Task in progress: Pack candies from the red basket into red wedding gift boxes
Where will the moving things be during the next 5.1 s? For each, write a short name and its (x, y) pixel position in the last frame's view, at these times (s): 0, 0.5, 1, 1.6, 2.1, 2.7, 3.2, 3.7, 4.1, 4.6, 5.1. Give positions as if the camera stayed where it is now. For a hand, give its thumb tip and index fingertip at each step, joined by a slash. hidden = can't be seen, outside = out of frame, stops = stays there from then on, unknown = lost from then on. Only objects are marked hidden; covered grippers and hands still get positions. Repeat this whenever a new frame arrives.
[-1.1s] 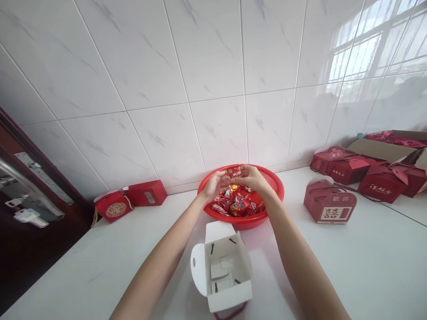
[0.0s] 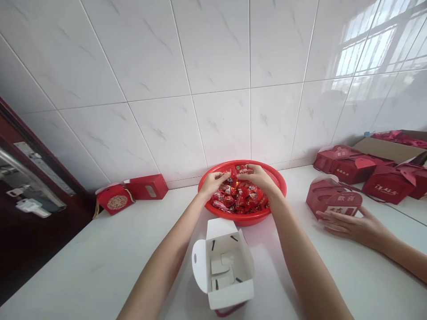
large red candy packet: (244, 171) (242, 174) (247, 169) (246, 168) (247, 168) (244, 169) (251, 165) stops
left hand: (234, 172)/(227, 180) (236, 174)/(228, 182) (232, 198)/(230, 191) (233, 177)/(230, 176) (232, 174)/(229, 167) (230, 172)/(232, 168) (233, 207)/(238, 201) (233, 184)/(231, 181) (237, 218)/(240, 207) (238, 216)/(239, 211) (238, 200)/(242, 200)
right hand: (235, 176)/(238, 172) (231, 184)/(234, 177) (238, 175)/(240, 171) (238, 173)/(240, 170) (236, 173)/(239, 168) (234, 176)/(236, 170) (239, 172)/(242, 166) (243, 167)/(247, 162) (242, 168)/(244, 166) stops

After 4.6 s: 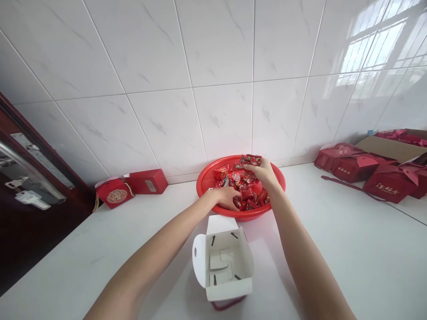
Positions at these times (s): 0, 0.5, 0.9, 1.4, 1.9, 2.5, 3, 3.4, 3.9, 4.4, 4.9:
left hand: (237, 212)/(238, 207) (237, 196)/(241, 196) (236, 213)/(241, 201) (237, 211)/(237, 201) (235, 183)/(233, 174) (240, 213)/(247, 204) (237, 213)/(244, 213) (237, 213)/(245, 213) (239, 201)/(247, 197) (236, 184)/(240, 178) (233, 182)/(238, 176)

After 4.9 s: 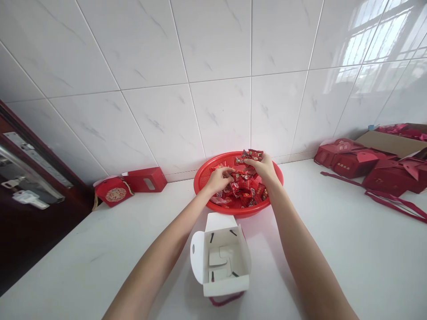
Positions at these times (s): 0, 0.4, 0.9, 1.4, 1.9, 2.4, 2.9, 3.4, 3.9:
large red candy packet: (255, 155) (254, 156) (254, 155) (254, 156) (255, 154) (256, 154) (258, 153) (247, 156) (233, 156)
red and black candy packet: hidden hidden hidden hidden (240, 152) (241, 152) (242, 152) (231, 157) (212, 156)
bunch of red wrapped candies: hidden hidden hidden hidden hidden hidden (225, 168) (218, 169) (202, 171)
left hand: (232, 179)/(237, 173) (229, 179)/(235, 171) (226, 175)/(233, 169) (225, 188)/(230, 182) (227, 197)/(229, 184) (229, 191)/(232, 183) (231, 172)/(230, 164) (221, 165)/(222, 162) (212, 174)/(209, 161)
right hand: (243, 160)/(246, 158) (243, 161)/(245, 158) (242, 161)/(245, 159) (241, 162)/(245, 159) (241, 160)/(243, 158) (241, 161)/(244, 158) (244, 160)/(247, 157) (233, 164)/(235, 159) (215, 166)/(219, 159)

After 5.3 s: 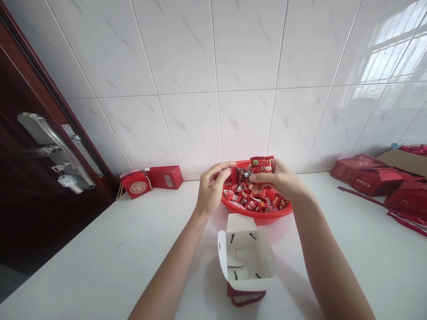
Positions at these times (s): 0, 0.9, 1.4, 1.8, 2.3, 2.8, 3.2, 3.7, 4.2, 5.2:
large red candy packet: (262, 165) (266, 166) (267, 164) (266, 168) (267, 166) (264, 165) (259, 172) (255, 175) (256, 173) (247, 261)
red and black candy packet: (243, 175) (244, 176) (245, 174) (244, 173) (243, 171) (240, 170) (237, 169) (231, 189) (241, 196) (223, 187)
bunch of red wrapped candies: (228, 176) (225, 179) (222, 179) (227, 181) (224, 181) (223, 180) (223, 178) (218, 197) (230, 205) (210, 194)
left hand: (230, 167)/(237, 166) (245, 175)/(238, 180) (241, 173)/(238, 176) (248, 176)/(247, 174) (244, 175)/(246, 171) (241, 170)/(241, 166) (236, 166)/(236, 165) (229, 181)/(232, 178) (251, 187)/(238, 202) (226, 174)/(227, 177)
right hand: (247, 177)/(247, 177) (248, 176)/(249, 174) (248, 170)/(251, 173) (245, 171)/(249, 175) (247, 172)/(248, 173) (246, 165)/(246, 171) (253, 156)/(250, 171) (246, 161)/(246, 169) (248, 165)/(254, 164) (247, 242)/(248, 250)

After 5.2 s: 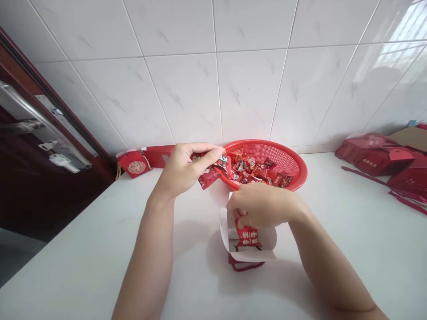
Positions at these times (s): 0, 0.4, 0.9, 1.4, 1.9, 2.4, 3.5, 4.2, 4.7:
large red candy packet: (248, 236) (237, 235) (237, 235) (237, 235) (237, 235) (237, 235) (237, 235) (237, 235) hidden
red and black candy packet: (223, 164) (232, 166) (241, 151) (252, 212) (253, 235) (253, 235) hidden hidden hidden
bunch of red wrapped candies: (209, 172) (217, 176) (221, 177) (208, 169) (224, 172) (230, 163) (244, 233) stops
slim red candy packet: hidden hidden hidden hidden hidden hidden (165, 265) (188, 241) (239, 244)
left hand: (227, 150)/(227, 154) (237, 156)/(238, 160) (245, 156)/(248, 155) (227, 149)/(226, 149) (241, 154)/(243, 157) (239, 149)/(241, 145) (219, 175)/(219, 175) (194, 234)/(193, 228) (239, 238)/(244, 245)
right hand: (248, 219)/(248, 225) (240, 195)/(256, 200) (240, 156)/(242, 158) (254, 201)/(261, 210) (231, 184)/(240, 189) (235, 171)/(245, 174) (251, 206)/(241, 206) (252, 207)/(251, 203) (260, 208)/(261, 198)

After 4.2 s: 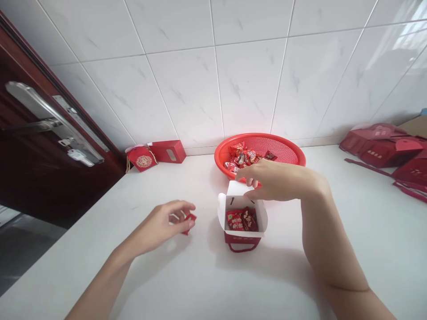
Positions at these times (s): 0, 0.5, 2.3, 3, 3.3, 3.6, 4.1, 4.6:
red gift box with white interior: (242, 220) (242, 220) (229, 231) (229, 232) (228, 233) (228, 232) (229, 232) (229, 225)
slim red candy packet: (189, 222) (232, 223) hidden hidden hidden hidden hidden hidden
left hand: (195, 218)/(195, 214) (235, 221)/(240, 228) (227, 250)/(222, 239) (223, 254)/(207, 253) (220, 245)/(209, 251) (213, 226)/(224, 227) (216, 229)/(220, 235) (218, 218)/(230, 191)
right hand: (248, 194)/(247, 191) (256, 196)/(257, 186) (234, 197)/(233, 190) (252, 204)/(256, 212) (251, 207)/(257, 215) (251, 208)/(258, 217) (242, 223)/(243, 211) (239, 221)/(242, 203)

